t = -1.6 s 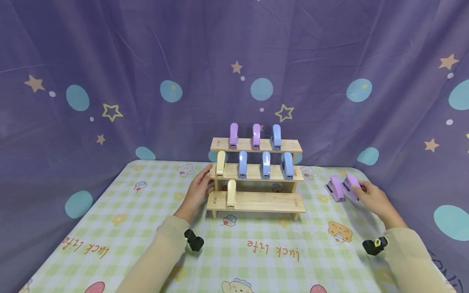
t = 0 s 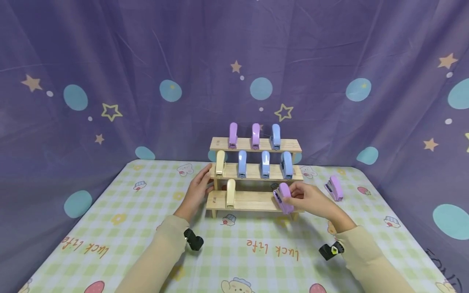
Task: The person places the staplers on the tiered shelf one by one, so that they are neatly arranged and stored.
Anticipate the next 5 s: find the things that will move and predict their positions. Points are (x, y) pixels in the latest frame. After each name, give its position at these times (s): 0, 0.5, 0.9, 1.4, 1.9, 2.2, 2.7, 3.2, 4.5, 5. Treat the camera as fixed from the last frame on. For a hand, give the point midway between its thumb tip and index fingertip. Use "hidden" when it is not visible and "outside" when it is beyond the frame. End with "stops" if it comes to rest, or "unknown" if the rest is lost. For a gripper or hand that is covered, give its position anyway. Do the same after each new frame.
purple stapler: (284, 198) (262, 197) (257, 195) stops
right hand: (281, 198) (259, 198) (251, 195) (249, 193) (250, 191) (258, 191) (281, 190) (309, 185) (330, 183) (329, 185)

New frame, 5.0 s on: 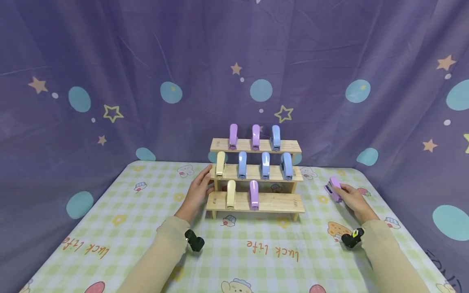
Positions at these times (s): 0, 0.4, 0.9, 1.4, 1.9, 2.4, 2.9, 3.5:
purple stapler: (334, 189) (333, 190) (330, 192) (323, 193) (301, 197) (283, 197) (278, 196) (278, 196)
right hand: (329, 186) (329, 187) (327, 189) (320, 190) (297, 195) (278, 195) (273, 193) (273, 193)

